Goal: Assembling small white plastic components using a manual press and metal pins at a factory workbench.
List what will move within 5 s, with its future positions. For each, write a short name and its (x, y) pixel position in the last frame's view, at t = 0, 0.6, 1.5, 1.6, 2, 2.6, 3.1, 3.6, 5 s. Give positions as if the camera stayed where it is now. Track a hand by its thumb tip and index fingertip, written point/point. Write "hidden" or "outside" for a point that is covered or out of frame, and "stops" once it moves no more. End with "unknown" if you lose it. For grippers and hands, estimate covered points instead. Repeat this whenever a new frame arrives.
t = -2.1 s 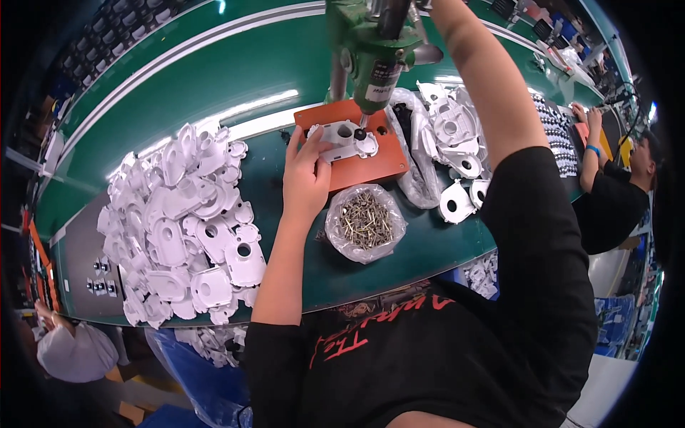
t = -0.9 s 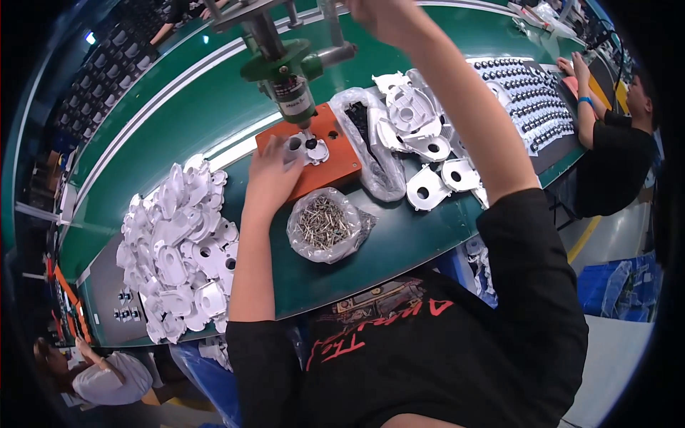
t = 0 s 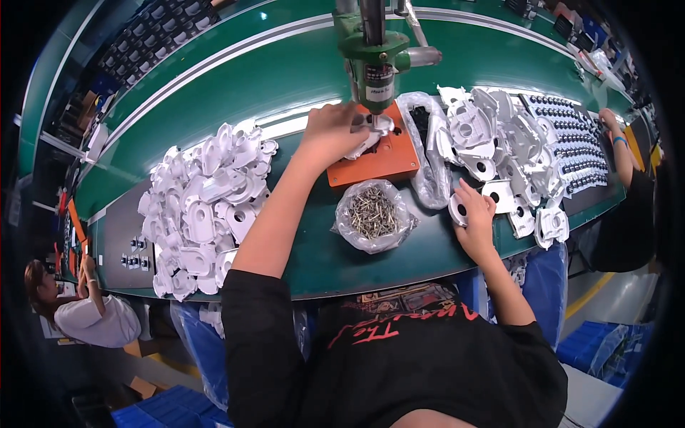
white plastic housing assembly: (366, 133) (353, 140) (299, 82) stops
white plastic cover plate with pegs: (459, 209) (480, 208) (473, 216) (452, 214) (414, 224) (402, 215) (369, 153) (374, 137) hidden
white plastic housing with tube socket: hidden hidden (235, 171) (294, 177) (397, 221) (387, 212) (352, 150) (362, 134) (360, 138)
left hand: (366, 137)/(352, 115) (334, 140)/(318, 135) (220, 148)/(225, 150) (265, 158)/(278, 154) (385, 202)/(390, 193) (376, 206)/(371, 178) (346, 172)/(342, 162) (358, 152)/(357, 141) (361, 158)/(365, 147)
right hand: (453, 220)/(457, 189) (473, 212)/(478, 216) (474, 198)/(463, 179) (450, 195)/(437, 171) (405, 204)/(389, 178) (394, 199)/(381, 186) (415, 127)/(411, 116) (421, 128)/(420, 128) (376, 132)/(377, 126)

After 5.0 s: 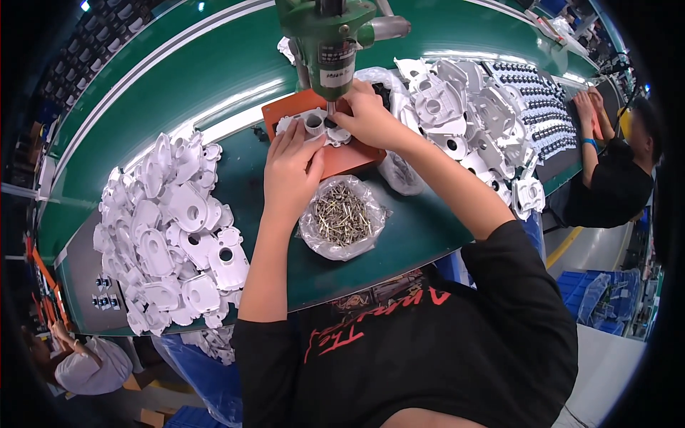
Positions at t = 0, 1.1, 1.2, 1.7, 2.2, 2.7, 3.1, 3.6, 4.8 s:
metal press lever: (384, 7) (384, 7) (384, 7) (384, 7) (384, 7) (384, 7) (384, 7) (384, 7) (422, 60)
white plastic housing with tube socket: (314, 127) (303, 133) (302, 134) (302, 132) (301, 131) (301, 129) (299, 131) (297, 134) (319, 129)
small metal pin: hidden (342, 144) (344, 137) (337, 118) (333, 117) (333, 118) (333, 118) (332, 120) hidden
right hand: (332, 118)/(332, 110) (349, 148)/(344, 145) (353, 137)/(348, 135) (350, 118)/(343, 113) (333, 115)/(337, 108) (342, 123)/(338, 116) (352, 127)/(336, 121) (385, 64)/(375, 47) (387, 259)/(414, 211)

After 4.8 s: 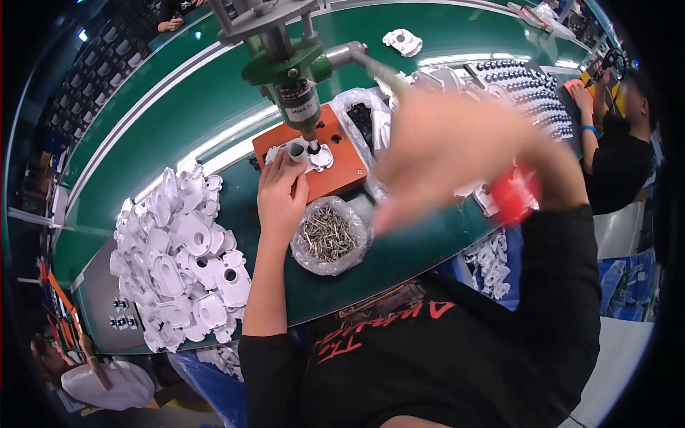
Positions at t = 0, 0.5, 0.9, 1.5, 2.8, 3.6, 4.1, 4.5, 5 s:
metal press lever: (394, 81) (417, 22) outside (353, 16) stops
white plastic housing with tube socket: (301, 156) (335, 157) (346, 154) (263, 104) stops
white plastic cover plate with pegs: hidden hidden hidden (427, 112) (313, 211) (313, 151) (327, 148) hidden hidden
white plastic housing with tube socket: hidden hidden hidden (217, 178) (293, 229) (303, 149) (317, 145) (311, 148) (312, 149)
left hand: (300, 174)/(301, 164) (306, 154)/(290, 131) (313, 154)/(300, 123) (225, 191)/(211, 161) (275, 213)/(282, 214) (283, 175)/(274, 168) (311, 167)/(305, 155) (308, 169)/(300, 165) (310, 168)/(302, 161)
right hand: (373, 270)/(402, 224) outside (348, 40)/(349, 15) (439, 134)/(419, 99) (311, 253)/(295, 185) (383, 122)/(379, 110) (372, 133)/(368, 122) (372, 129)/(369, 123) (381, 124)/(376, 120)

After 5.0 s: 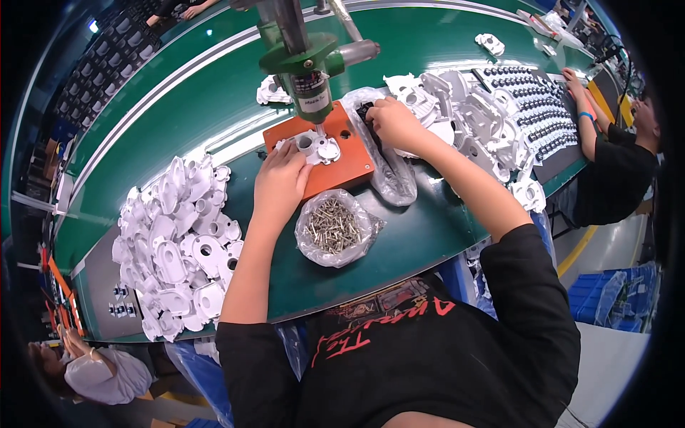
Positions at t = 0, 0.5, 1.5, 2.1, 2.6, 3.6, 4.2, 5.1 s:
small black round insert: hidden (373, 137) (367, 128) (351, 151) hidden hidden hidden hidden
small metal pin: hidden hidden hidden hidden hidden (321, 224) (322, 218) (320, 208)
right hand: (377, 124)/(372, 120) (376, 144)/(373, 138) (371, 126)/(366, 121) (348, 139)/(339, 146) (332, 230)/(326, 218) (328, 223)/(328, 219) (333, 218)/(335, 210) (332, 213)/(332, 207)

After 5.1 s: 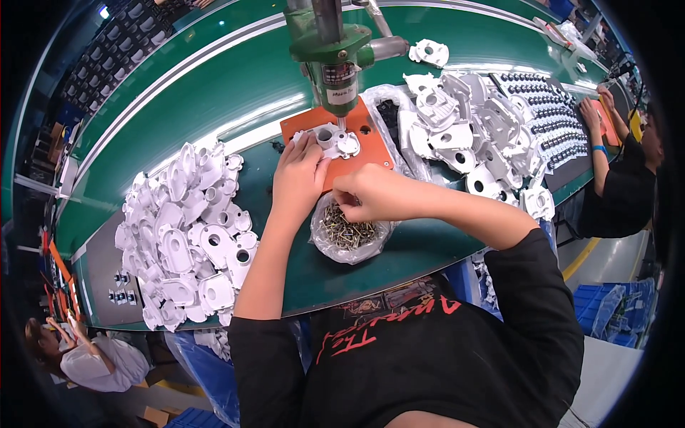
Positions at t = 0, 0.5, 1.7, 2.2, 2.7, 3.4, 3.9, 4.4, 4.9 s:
small black round insert: hidden hidden hidden hidden hidden hidden (375, 176) (367, 126) (350, 132)
small metal pin: (337, 203) (343, 204) (351, 130) (348, 129) (378, 117) (358, 196) (359, 181) hidden hidden
right hand: (349, 209)/(349, 203) (352, 211)/(351, 202) (360, 126)/(355, 127) (355, 125)/(350, 125) (381, 116)/(376, 118) (364, 188)/(363, 182) (386, 177)/(375, 174) (376, 117)/(365, 117) (354, 126)/(346, 120)

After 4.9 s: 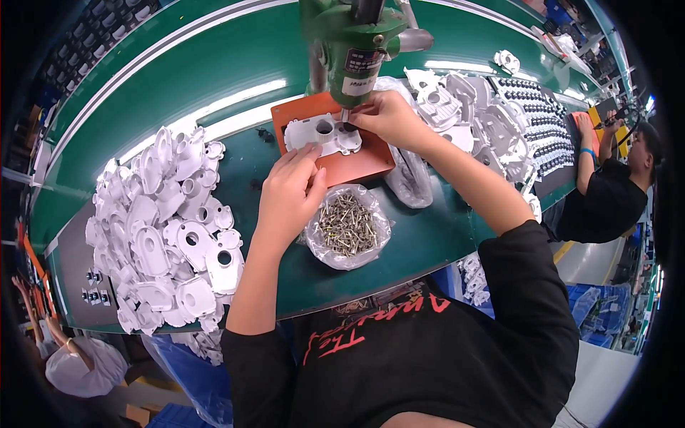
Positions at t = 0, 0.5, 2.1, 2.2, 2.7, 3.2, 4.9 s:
metal press lever: (408, 14) (408, 14) (408, 14) (408, 14) (408, 14) (408, 14) (431, 4)
small metal pin: hidden hidden (362, 126) (359, 125) (344, 124) stops
left hand: (321, 171)/(318, 152) (321, 172)/(320, 152) (340, 167)/(324, 142) (341, 168)/(325, 143) (334, 164)/(324, 145) (336, 163)/(327, 145) (350, 159)/(342, 142)
right hand: (352, 119)/(343, 111) (342, 116)/(334, 103) (369, 129)/(368, 128) (366, 125)/(365, 124) (347, 119)/(347, 117) (349, 120)/(351, 121) outside

